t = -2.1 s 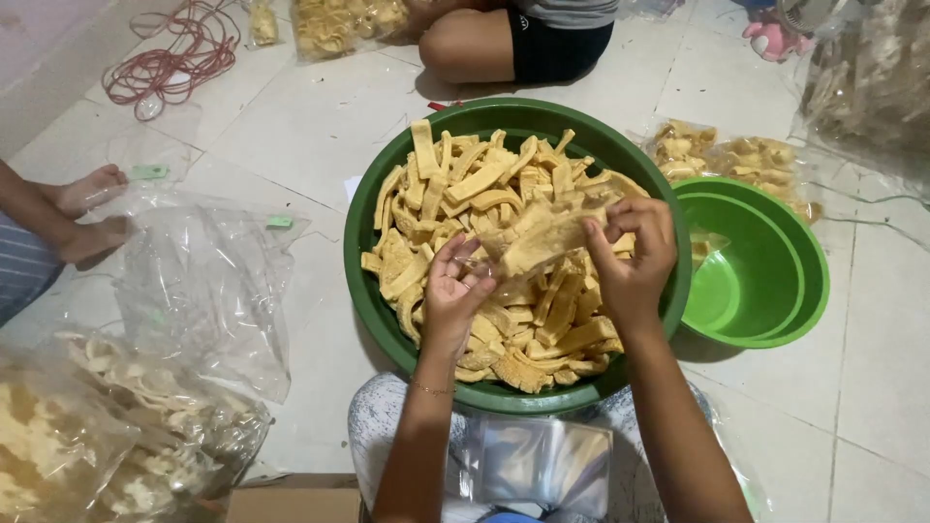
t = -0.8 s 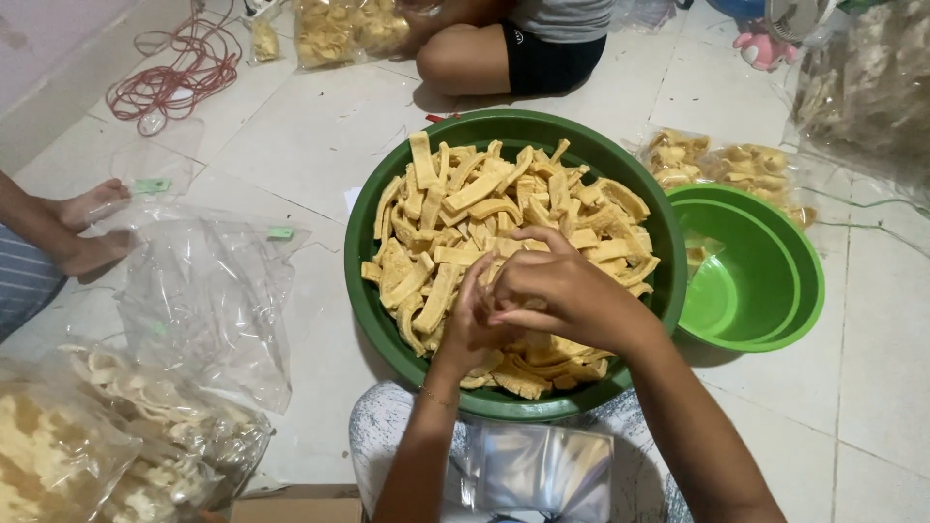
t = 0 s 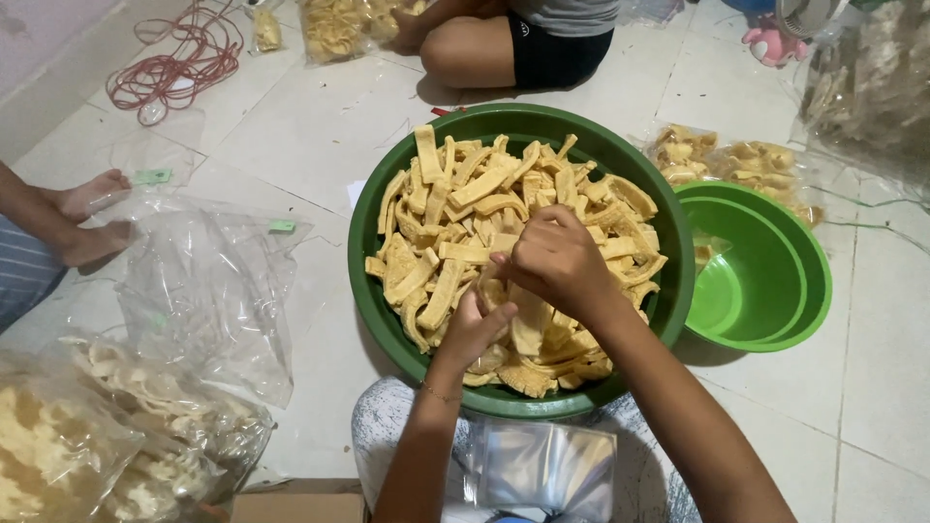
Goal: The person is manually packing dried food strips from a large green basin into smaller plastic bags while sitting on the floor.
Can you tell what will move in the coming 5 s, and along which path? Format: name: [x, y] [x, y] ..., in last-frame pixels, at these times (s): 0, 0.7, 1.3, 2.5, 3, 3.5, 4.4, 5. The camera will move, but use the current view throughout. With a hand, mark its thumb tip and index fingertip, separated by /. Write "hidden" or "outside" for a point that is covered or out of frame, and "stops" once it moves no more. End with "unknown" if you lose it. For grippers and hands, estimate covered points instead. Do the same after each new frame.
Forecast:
clear plastic bag of strips: [516, 312] [540, 291] [638, 234] [692, 297] [697, 302] [704, 310] stops
left hand: [534, 305]/[511, 286] [540, 329]/[521, 275] [492, 286]/[492, 242] [491, 301]/[486, 253] [429, 287]/[454, 242] [493, 465]/[552, 419] [556, 492]/[555, 471] [522, 438]/[526, 446]
right hand: [497, 257]/[526, 271] [544, 241]/[581, 246] [696, 189]/[696, 182] [683, 289]/[684, 283] [662, 281]/[665, 269] [538, 462]/[527, 438] [609, 415]/[605, 400] [611, 420]/[601, 406]

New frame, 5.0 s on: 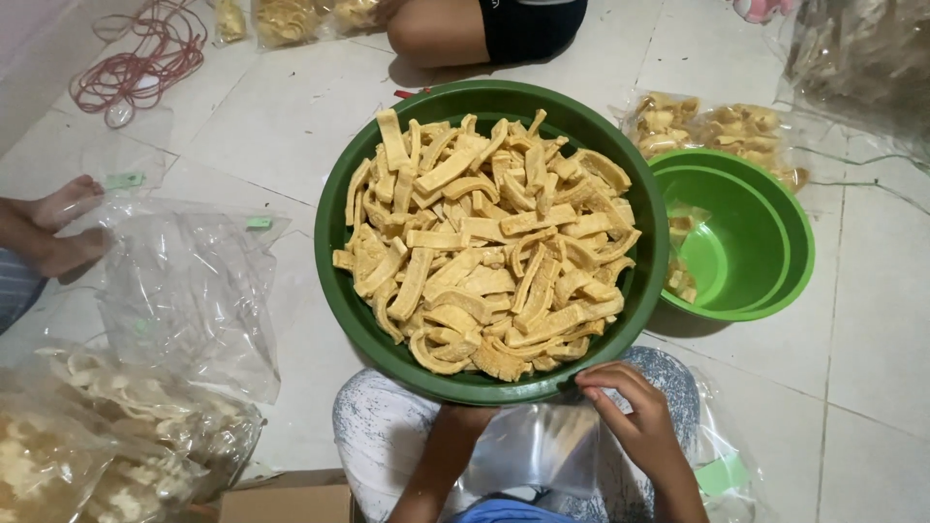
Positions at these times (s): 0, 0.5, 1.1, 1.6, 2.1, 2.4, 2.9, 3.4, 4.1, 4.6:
clear plastic bag: [530, 443] [528, 426] [492, 347] [308, 363] [325, 323] [356, 239] [450, 203] [477, 195] [512, 204] [539, 244]
yellow dried food strip: hidden hidden hidden hidden [558, 277] [561, 234] [550, 228] [515, 216] [512, 198] [506, 255]
left hand: [505, 418]/[509, 425] [498, 429]/[502, 402] [482, 398]/[475, 407] [285, 386]/[284, 397] [325, 346]/[308, 344] [434, 247]/[434, 234] [510, 229]/[508, 198] [533, 236]/[530, 199] [534, 257]/[529, 209] [515, 273]/[506, 247]
right hand: [588, 395]/[578, 382] [577, 411]/[565, 389] [510, 406]/[515, 397] [529, 308]/[545, 257] [554, 280]/[569, 243] [580, 233]/[603, 223] [574, 248]/[601, 256] [532, 263]/[538, 239] [570, 240]/[554, 213] [621, 235]/[594, 221]

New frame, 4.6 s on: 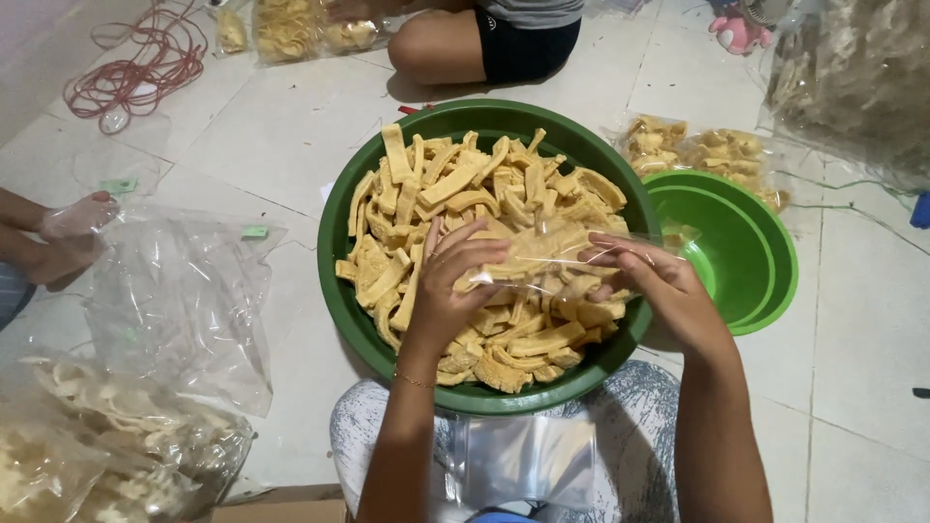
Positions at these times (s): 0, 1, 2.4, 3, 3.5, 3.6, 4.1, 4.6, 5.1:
clear plastic bag: [541, 261] [423, 207] [483, 230] [517, 226] [501, 229] [498, 224] [483, 212] [485, 209] [483, 202]
yellow dried food strip: [509, 272] [429, 235] [461, 250] [468, 243] hidden hidden hidden hidden hidden
long yellow dried food strip: hidden hidden [626, 185] [552, 209] [508, 219] [506, 213] [485, 207] [483, 218] hidden
left hand: [517, 289]/[509, 263] [386, 253]/[392, 229] [433, 256]/[433, 235] [451, 261]/[454, 240] [439, 252]/[444, 250] [435, 251]/[435, 249] [449, 256]/[447, 258] [461, 263]/[450, 238] [428, 246]/[428, 215]
right hand: [620, 254]/[594, 240] [562, 288]/[566, 268] [677, 204]/[722, 187] [595, 210]/[619, 192] [597, 214]/[565, 193] [549, 230]/[549, 187] [519, 186]/[533, 186] [495, 171]/[506, 158] [515, 162]/[513, 146]

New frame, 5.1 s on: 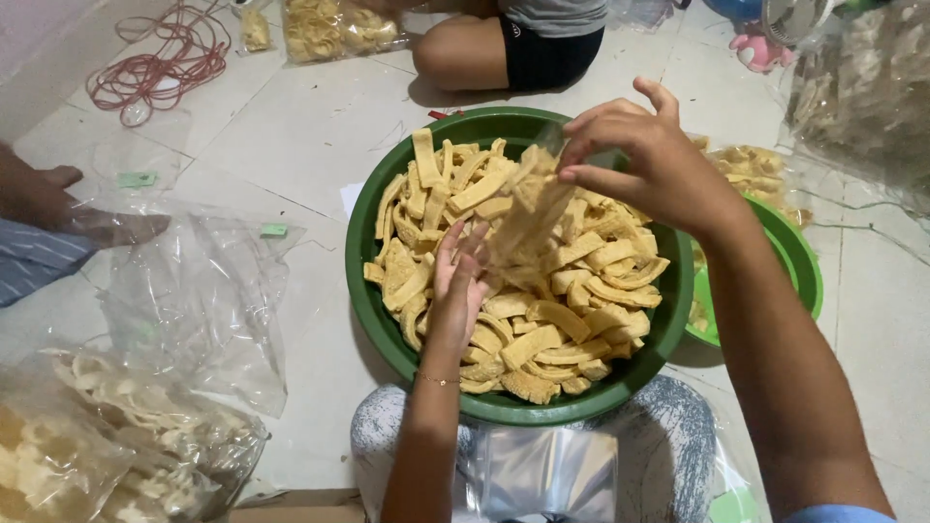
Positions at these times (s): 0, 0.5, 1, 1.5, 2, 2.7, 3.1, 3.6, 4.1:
clear plastic bag: [529, 212] [547, 208] [471, 206] [430, 196] [436, 199] [441, 192] [445, 194] [467, 200] [490, 203]
curved yellow dried food strip: hidden hidden hidden hidden hidden hidden hidden [558, 224] [643, 123]
left hand: [469, 255]/[464, 222] [495, 268]/[463, 220] [433, 259]/[432, 231] [402, 250]/[407, 222] [405, 254]/[412, 227] [409, 247]/[414, 225] [415, 248]/[415, 226] [429, 251]/[429, 230] [448, 253]/[445, 234]
right hand: [570, 174]/[568, 158] [576, 156]/[571, 149] [567, 155]/[562, 132] [500, 261]/[487, 221] [569, 295]/[568, 284] [516, 241]/[505, 203] [518, 258]/[500, 208] [577, 224]/[562, 181] [679, 130]/[723, 79]

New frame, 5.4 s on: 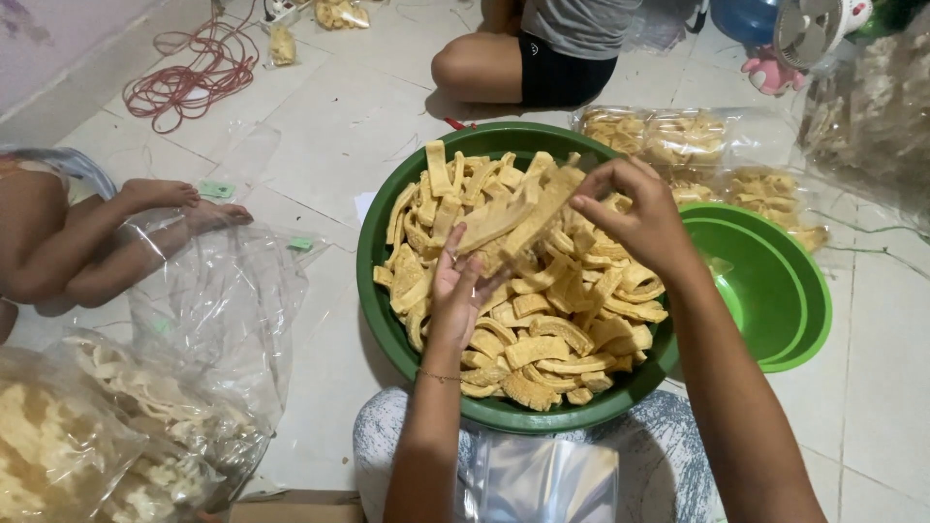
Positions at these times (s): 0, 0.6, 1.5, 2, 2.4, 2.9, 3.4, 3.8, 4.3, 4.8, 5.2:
clear plastic bag: [523, 218] [532, 225] [533, 223] [525, 236] [516, 252] [596, 241] [707, 199] [827, 237] [707, 320] [721, 320] [721, 320]
curved yellow dried food strip: [541, 212] [556, 221] [539, 237] hidden hidden hidden hidden hidden hidden hidden hidden
left hand: [478, 259]/[461, 229] [503, 271]/[473, 223] [498, 274]/[473, 236] [502, 273]/[477, 237] [493, 276]/[474, 248] [485, 269]/[485, 228] [475, 269]/[491, 234] [470, 269]/[492, 238] [460, 270]/[487, 238] [470, 269]/[488, 239] [511, 362]/[517, 317]
right hand: [575, 206]/[587, 195] [583, 207]/[595, 197] [592, 216]/[606, 210] [584, 240]/[590, 233] [566, 254]/[566, 243] [616, 180]/[610, 169] [799, 130]/[783, 126] [883, 203]/[879, 195] [722, 305]/[717, 300] [712, 304]/[709, 292] [602, 338]/[611, 312]

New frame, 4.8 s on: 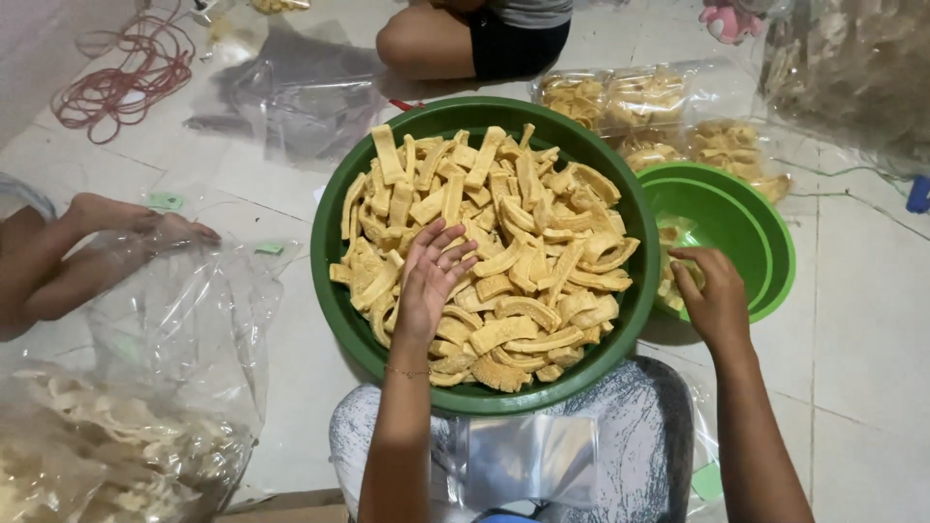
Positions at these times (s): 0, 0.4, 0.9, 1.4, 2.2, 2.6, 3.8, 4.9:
clear plastic bag: hidden hidden [531, 451] [531, 453] [516, 441] [513, 392] [314, 366] [372, 291]
left hand: [421, 257]/[441, 224] [466, 350]/[471, 303] [490, 445]/[500, 413] [488, 436]/[497, 420] [488, 441]/[491, 430] [520, 434]/[499, 432] [291, 405]/[285, 415] [454, 258]/[459, 239]
right hand: [675, 266]/[671, 254] [565, 312]/[572, 285] [567, 315]/[567, 293] [569, 314]/[567, 295] [537, 435]/[527, 407] [536, 437]/[545, 403] [498, 219]/[506, 201] [582, 279]/[588, 249]

